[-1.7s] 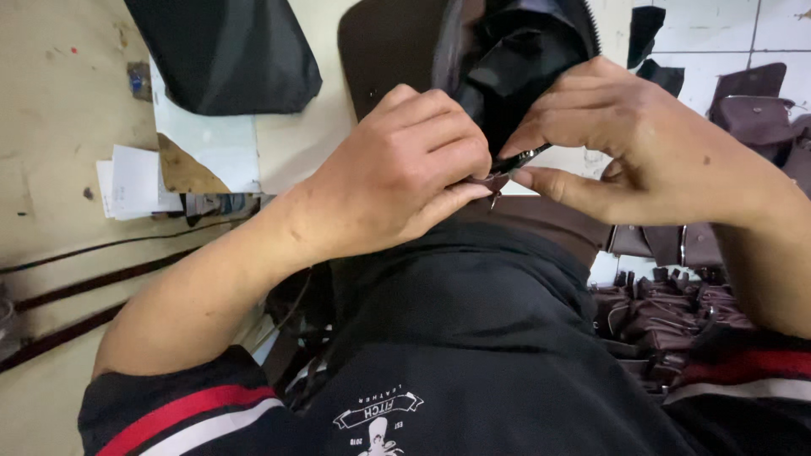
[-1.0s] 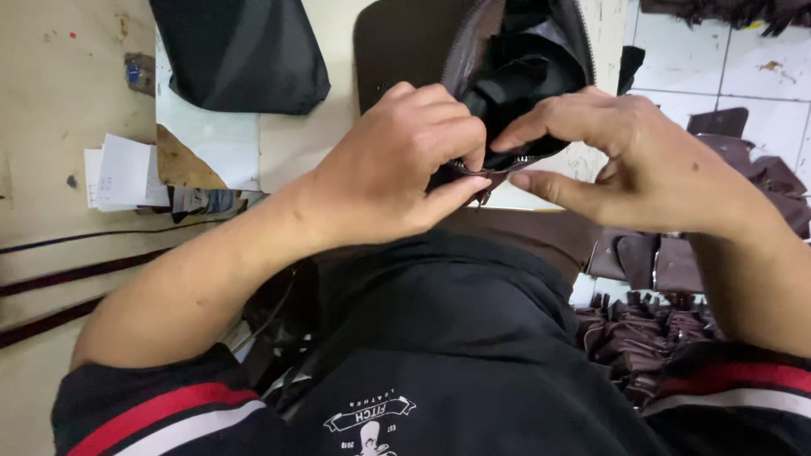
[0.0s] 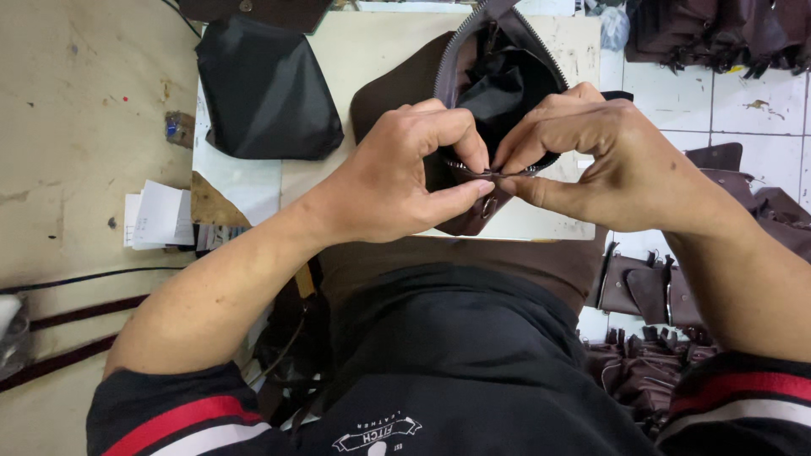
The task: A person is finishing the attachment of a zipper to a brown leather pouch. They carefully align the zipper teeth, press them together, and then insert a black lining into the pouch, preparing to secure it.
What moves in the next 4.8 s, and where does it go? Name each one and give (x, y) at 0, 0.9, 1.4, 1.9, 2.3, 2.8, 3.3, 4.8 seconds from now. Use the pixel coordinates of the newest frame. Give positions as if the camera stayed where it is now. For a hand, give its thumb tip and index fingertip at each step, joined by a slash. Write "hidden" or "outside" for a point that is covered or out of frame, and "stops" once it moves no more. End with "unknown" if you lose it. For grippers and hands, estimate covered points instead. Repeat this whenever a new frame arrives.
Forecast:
left hand: (486, 184)/(469, 180) (481, 182)/(467, 176) (477, 185)/(467, 174) (474, 185)/(480, 181) (475, 188)/(481, 188) (479, 201)/(479, 178) (485, 204)/(474, 193) (493, 213)/(477, 207)
right hand: (501, 190)/(503, 186) (492, 188)/(498, 182) (495, 195)/(497, 177) (495, 198)/(490, 181) (493, 199)/(490, 186) (497, 195)/(499, 190) (506, 203)/(505, 191) (506, 209)/(506, 198)

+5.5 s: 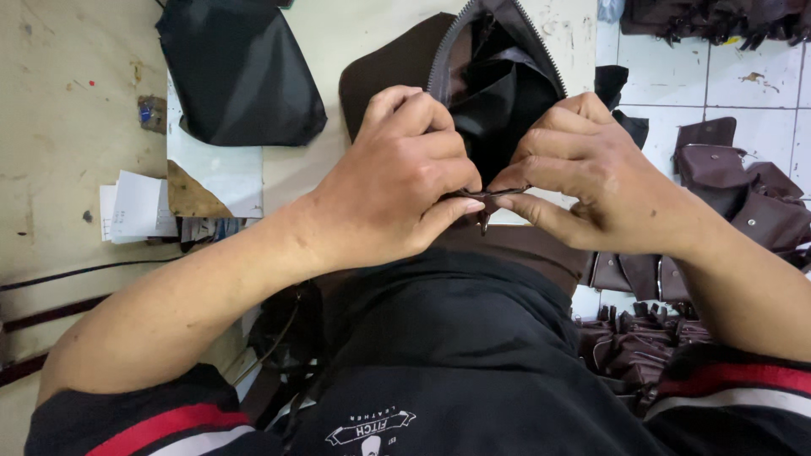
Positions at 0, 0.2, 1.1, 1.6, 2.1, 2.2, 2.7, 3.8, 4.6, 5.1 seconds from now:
brown leather zipper pouch with black lining: (479, 99) (477, 103) (484, 103) (486, 99) (488, 101) (485, 101) (486, 100) (470, 98) (474, 110) (453, 116)
left hand: (483, 207)/(466, 194) (478, 218)/(466, 195) (444, 175)/(438, 191) (484, 226)/(468, 199) (489, 207)/(470, 203) (487, 201)/(466, 208) (496, 201)/(483, 213) (412, 159)/(416, 113) (473, 195)/(427, 149) (436, 162)/(424, 163)
right hand: (500, 200)/(496, 194) (498, 209)/(492, 198) (495, 217)/(488, 203) (499, 210)/(492, 196) (508, 214)/(507, 206) (505, 210)/(510, 210) (508, 221)/(522, 216) (509, 181)/(523, 164) (502, 146)/(472, 143) (488, 159)/(460, 158)

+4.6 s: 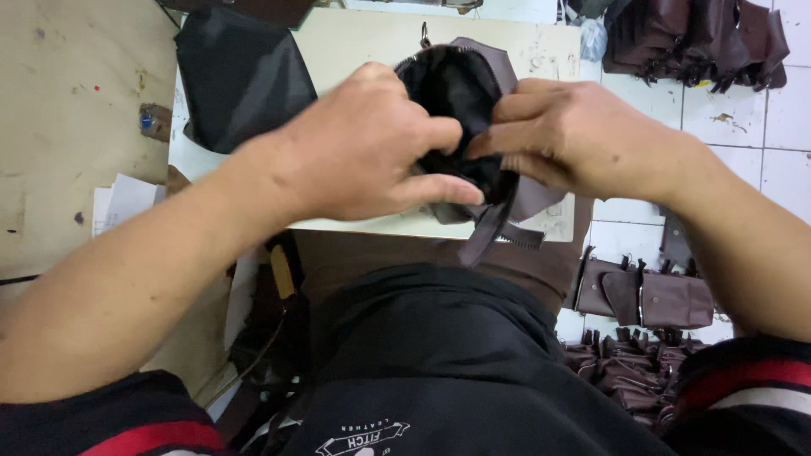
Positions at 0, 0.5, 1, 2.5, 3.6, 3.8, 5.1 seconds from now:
brown leather zipper pouch with black lining: (474, 127) (455, 131) (437, 133) (472, 136) stops
left hand: (471, 205)/(429, 161) (437, 174)/(426, 173) (428, 219)/(442, 202) (434, 216)/(441, 218) (434, 218)/(443, 226) (418, 211)/(434, 223) (423, 209)/(431, 208)
right hand: (499, 160)/(472, 157) (486, 172)/(460, 170) (481, 173)/(465, 165) (478, 225)/(488, 215) (474, 247)/(479, 223) (497, 195)/(476, 190) (468, 209)/(452, 192)

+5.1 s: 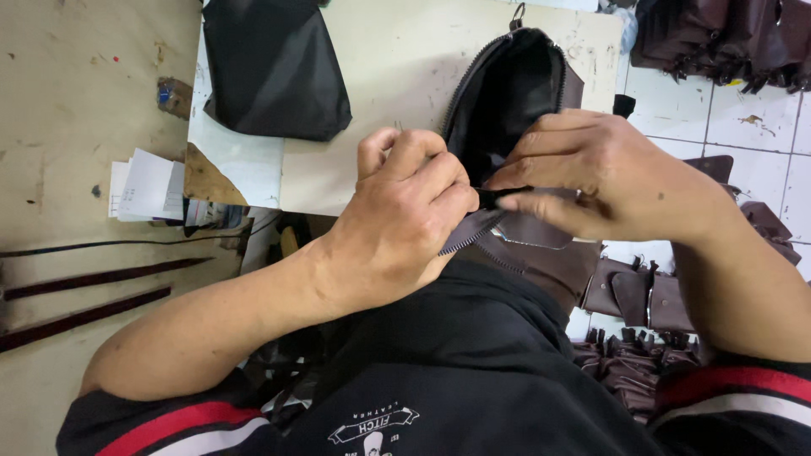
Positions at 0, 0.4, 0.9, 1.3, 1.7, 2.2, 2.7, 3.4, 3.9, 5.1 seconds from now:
brown leather zipper pouch with black lining: (513, 133) (515, 130) (515, 132) (526, 136) (537, 142) (547, 144) (550, 144) (551, 143) (553, 145) (541, 145)
left hand: (454, 206)/(463, 206) (444, 195)/(463, 207) (471, 192)/(466, 214) (466, 185)/(466, 210) (483, 197)/(467, 225) (491, 197)/(475, 221) (491, 193)/(471, 220) (492, 202)/(478, 221) (499, 211)/(472, 228) (462, 213)/(482, 205)
right hand: (504, 209)/(486, 190) (502, 199)/(498, 186) (491, 170)/(505, 166) (503, 216)/(489, 205) (510, 230)/(493, 222) (509, 226)/(501, 220) (519, 227)/(503, 216) (521, 233)/(501, 221) (535, 233)/(500, 218) (506, 233)/(518, 221)

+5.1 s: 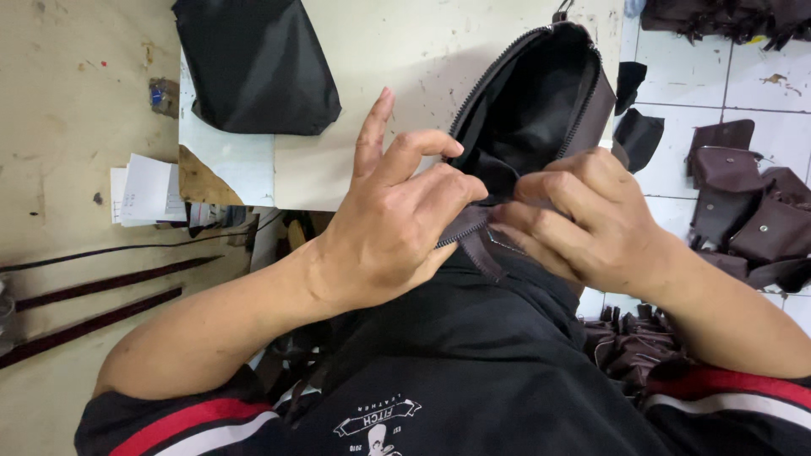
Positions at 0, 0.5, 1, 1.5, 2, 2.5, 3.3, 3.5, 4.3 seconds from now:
brown leather zipper pouch with black lining: (532, 127) (529, 126) (538, 122) (499, 115) (501, 107) (510, 102) (503, 106) (490, 123) (465, 133)
left hand: (453, 204)/(472, 195) (456, 182)/(476, 194) (459, 77)/(501, 78) (486, 113)/(464, 143) (545, 187)/(479, 177) (527, 180)/(477, 167) (514, 199)/(486, 179) (496, 213)/(475, 195) (447, 201)/(439, 231)
right hand: (499, 222)/(512, 208) (498, 226)/(499, 194) (510, 208)/(497, 183) (625, 150)/(579, 135) (642, 160)/(568, 145) (616, 175)/(569, 141) (627, 158)/(572, 150) (606, 160)/(558, 170) (578, 172)/(548, 167)

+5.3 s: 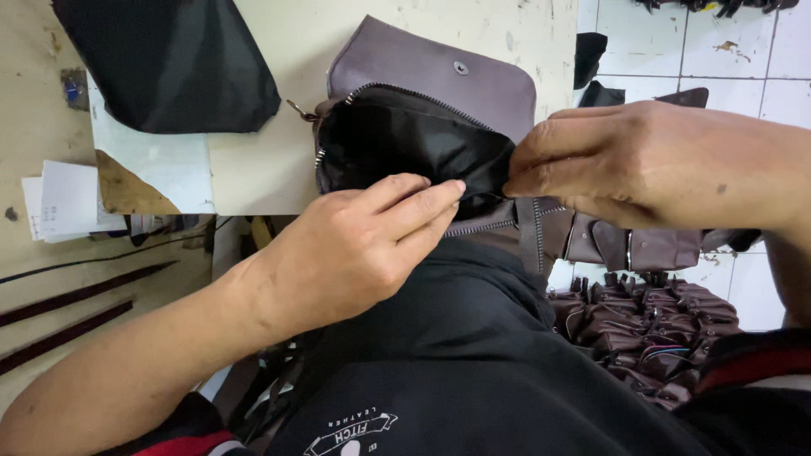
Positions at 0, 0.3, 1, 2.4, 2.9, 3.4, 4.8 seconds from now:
left hand: (419, 213)/(448, 207) (420, 219)/(446, 210) (415, 219)/(435, 224) (412, 202)/(423, 219) (414, 202)/(417, 227) (423, 210)/(432, 220) (417, 190)/(427, 210)
right hand: (563, 196)/(508, 190) (555, 199)/(505, 188) (556, 168)/(502, 169) (534, 292)/(515, 198) (518, 260)/(517, 193) (539, 204)/(512, 191) (500, 230)/(529, 200)

